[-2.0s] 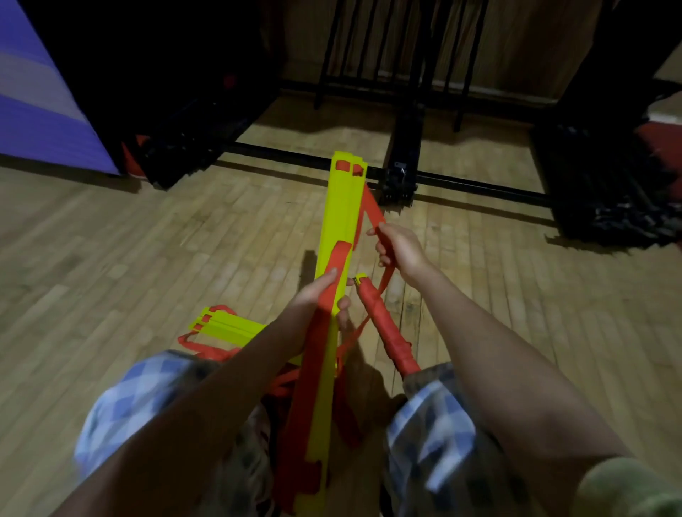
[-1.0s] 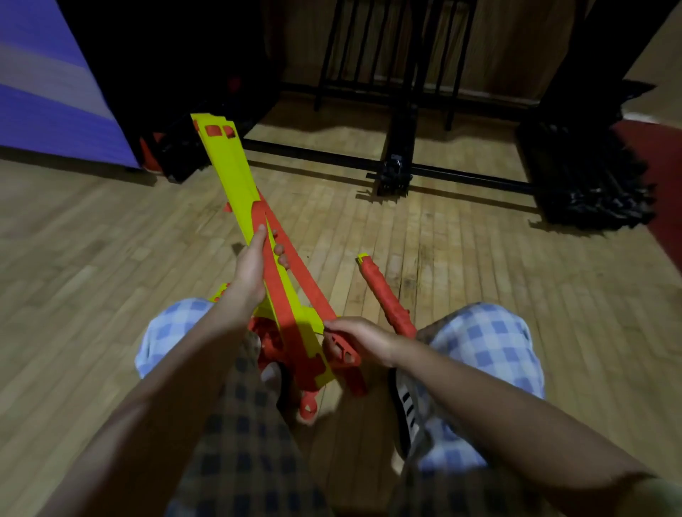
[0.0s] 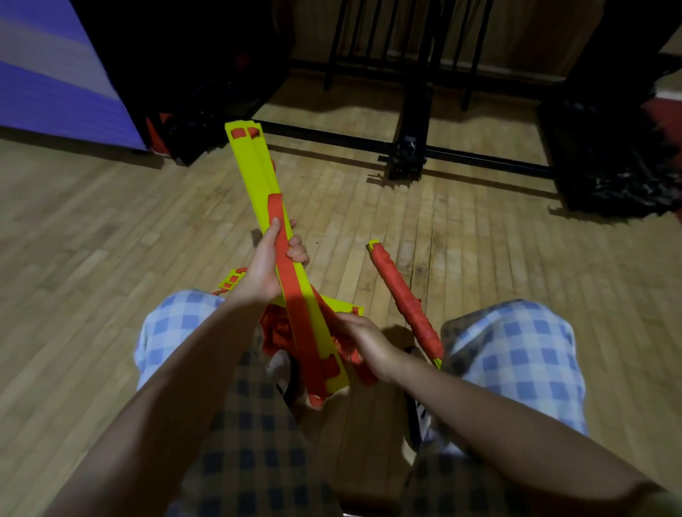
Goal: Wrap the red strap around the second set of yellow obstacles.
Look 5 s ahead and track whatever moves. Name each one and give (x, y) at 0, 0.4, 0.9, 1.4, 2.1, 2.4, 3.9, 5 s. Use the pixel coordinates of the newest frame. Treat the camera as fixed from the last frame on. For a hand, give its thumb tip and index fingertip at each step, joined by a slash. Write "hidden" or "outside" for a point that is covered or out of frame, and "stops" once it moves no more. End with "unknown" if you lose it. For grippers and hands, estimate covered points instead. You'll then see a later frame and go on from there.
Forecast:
bundle of yellow ladder slats: (286, 256) (309, 258) (291, 243) (310, 238) (302, 256) (315, 264) (298, 237) (303, 250)
red strap: (336, 325) (334, 332) (379, 306) (402, 275) (408, 291) (406, 301) (398, 266) (385, 283)
left hand: (282, 218)/(296, 227) (315, 231)/(326, 241) (290, 233)/(301, 251) (319, 240)/(317, 237) (294, 225)/(303, 237) (318, 240)/(324, 241) (319, 249)/(321, 244) (302, 231)/(296, 224)
right hand: (332, 323)/(320, 326) (330, 341)/(329, 343) (379, 320)/(399, 343) (413, 273)/(423, 292) (413, 300)/(421, 312) (411, 321)/(419, 318) (413, 283)/(413, 289) (389, 308)/(402, 321)

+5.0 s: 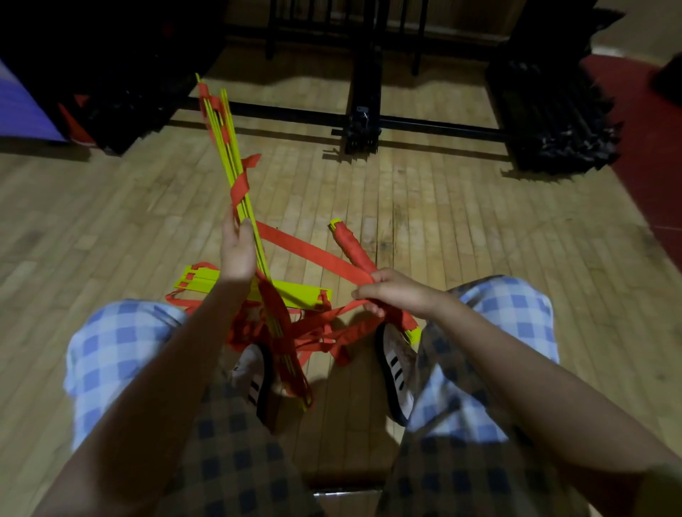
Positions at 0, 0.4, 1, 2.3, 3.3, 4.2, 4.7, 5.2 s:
bundle of yellow ladder slats: (254, 241) (260, 269) (265, 259) (262, 267) (273, 275) (270, 283) (254, 259) (253, 263)
red strap: (343, 269) (341, 263) (345, 258) (346, 252) (342, 267) (339, 270) (333, 277) (329, 284)
left hand: (249, 221)/(242, 213) (261, 225)/(246, 217) (264, 229)/(249, 207) (240, 228)/(261, 235) (256, 237)/(277, 253) (247, 239)/(245, 247) (228, 229)/(227, 228) (223, 223)/(230, 227)
right hand: (351, 293)/(364, 305) (349, 282)/(360, 290) (350, 273)/(366, 284) (359, 259)/(370, 271) (349, 274)/(357, 279) (353, 271)/(362, 281) (344, 283)/(353, 293) (333, 302)/(342, 298)

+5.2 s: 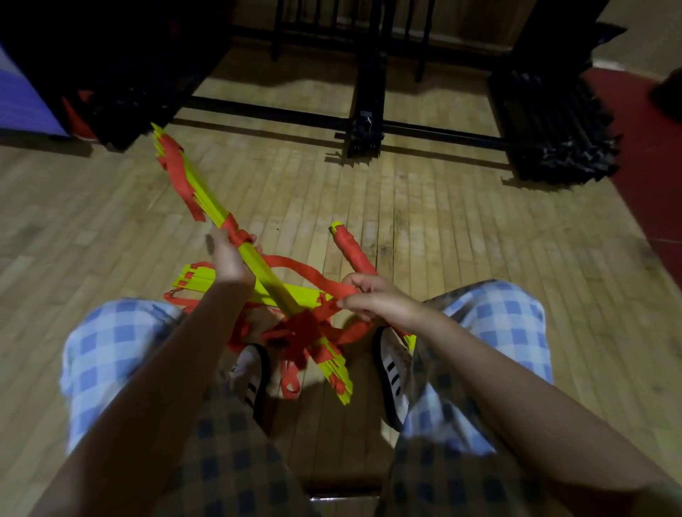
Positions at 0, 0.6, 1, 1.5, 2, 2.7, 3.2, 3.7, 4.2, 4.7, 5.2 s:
bundle of yellow ladder slats: (256, 264) (264, 276) (272, 270) (260, 260) (251, 274) (273, 279) (264, 268) (267, 285) (285, 276) (277, 293) (265, 280)
red strap: (332, 288) (333, 290) (340, 288) (340, 302) (339, 316) (339, 321) (334, 335) (336, 331) (339, 343) (333, 345) (329, 326)
left hand: (226, 223)/(233, 227) (246, 234)/(228, 226) (218, 225)/(239, 228) (238, 217)/(234, 223) (222, 230)/(211, 225) (245, 217)/(246, 231) (239, 210)/(241, 214) (254, 243)/(234, 221) (266, 234)/(256, 224) (255, 229)/(256, 236) (226, 215)/(239, 225)
right hand: (336, 306)/(345, 302) (340, 298)/(347, 308) (347, 295)/(354, 307) (348, 306)/(356, 317) (351, 314)/(361, 326) (337, 310)/(345, 324) (339, 324)/(354, 330) (341, 308)/(357, 316) (333, 316)/(339, 326) (326, 320)/(331, 332) (337, 322)/(348, 330)

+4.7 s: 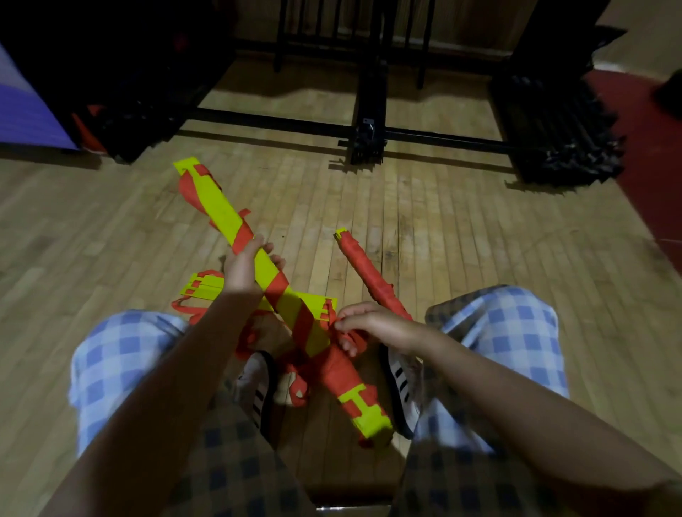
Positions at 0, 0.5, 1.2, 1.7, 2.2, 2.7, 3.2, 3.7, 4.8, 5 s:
bundle of yellow ladder slats: (285, 301) (273, 287) (281, 300) (287, 300) (291, 308) (288, 300) (286, 299) (300, 304) (273, 298) (276, 290)
red strap: (341, 352) (336, 332) (343, 332) (340, 336) (343, 353) (339, 335) (331, 340) (342, 351) (345, 315) (347, 306)
left hand: (262, 237)/(263, 244) (233, 224)/(247, 234) (257, 233)/(258, 243) (255, 233)/(269, 248) (270, 238)/(271, 240) (241, 239)/(257, 243) (256, 233)/(268, 241) (259, 228)/(270, 234) (262, 249)/(255, 255) (260, 246)/(259, 254)
right hand: (333, 327)/(339, 338) (344, 329)/(356, 337) (348, 311)/(365, 324) (339, 317)/(342, 329) (331, 326)/(337, 336) (343, 325)/(354, 337) (339, 330)/(340, 340) (339, 322)/(346, 333) (359, 289)/(375, 304) (358, 286)/(372, 299)

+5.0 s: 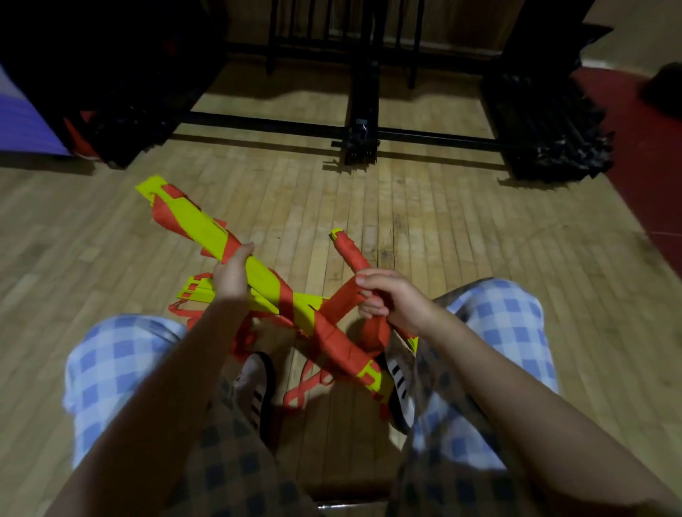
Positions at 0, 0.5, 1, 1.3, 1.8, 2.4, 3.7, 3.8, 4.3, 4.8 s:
bundle of yellow ladder slats: (272, 290) (281, 317) (285, 295) (284, 306) (275, 299) (300, 295) (302, 301) (299, 301) (288, 309) (264, 304)
red strap: (342, 303) (323, 315) (327, 302) (320, 311) (320, 313) (334, 304) (330, 318) (327, 320) (323, 324) (314, 331)
left hand: (255, 246)/(255, 255) (242, 243)/(256, 255) (247, 236)/(247, 243) (252, 242)/(251, 245) (252, 234)/(253, 238) (253, 224)/(268, 228) (266, 227)/(276, 235) (270, 226)/(275, 234) (262, 234)/(259, 231) (268, 245)/(265, 242)
right hand: (352, 283)/(367, 295) (330, 298)/(346, 306) (326, 291)/(340, 298) (325, 296)/(337, 305) (332, 294)/(339, 307) (340, 284)/(344, 297) (328, 304)/(327, 318) (327, 308)/(326, 321) (323, 324)/(328, 329) (334, 323)/(350, 334)

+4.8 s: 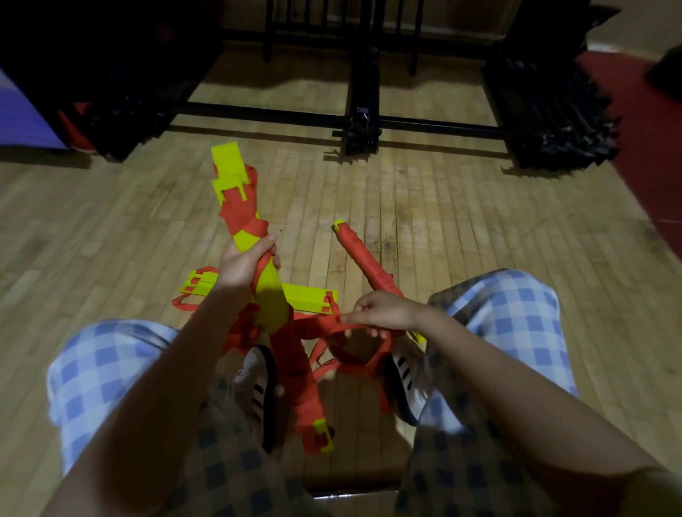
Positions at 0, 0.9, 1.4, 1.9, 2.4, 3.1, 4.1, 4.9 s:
bundle of yellow ladder slats: (271, 298) (253, 304) (253, 303) (271, 305) (299, 285) (298, 297) (313, 301) (322, 285)
red strap: (322, 325) (321, 317) (320, 315) (317, 323) (340, 309) (338, 311) (347, 296) (352, 292)
left hand: (273, 238)/(270, 235) (245, 240)/(239, 243) (242, 239)/(236, 245) (233, 238)/(246, 245) (285, 222)/(284, 223) (276, 225)/(295, 242) (292, 227)/(292, 239) (296, 210)/(320, 214)
right hand: (341, 317)/(358, 327) (343, 322)/(345, 324) (346, 309)/(354, 307) (323, 313)/(335, 322) (331, 297)/(342, 304) (344, 294)/(354, 307) (352, 279)/(350, 292) (354, 279)/(359, 290)

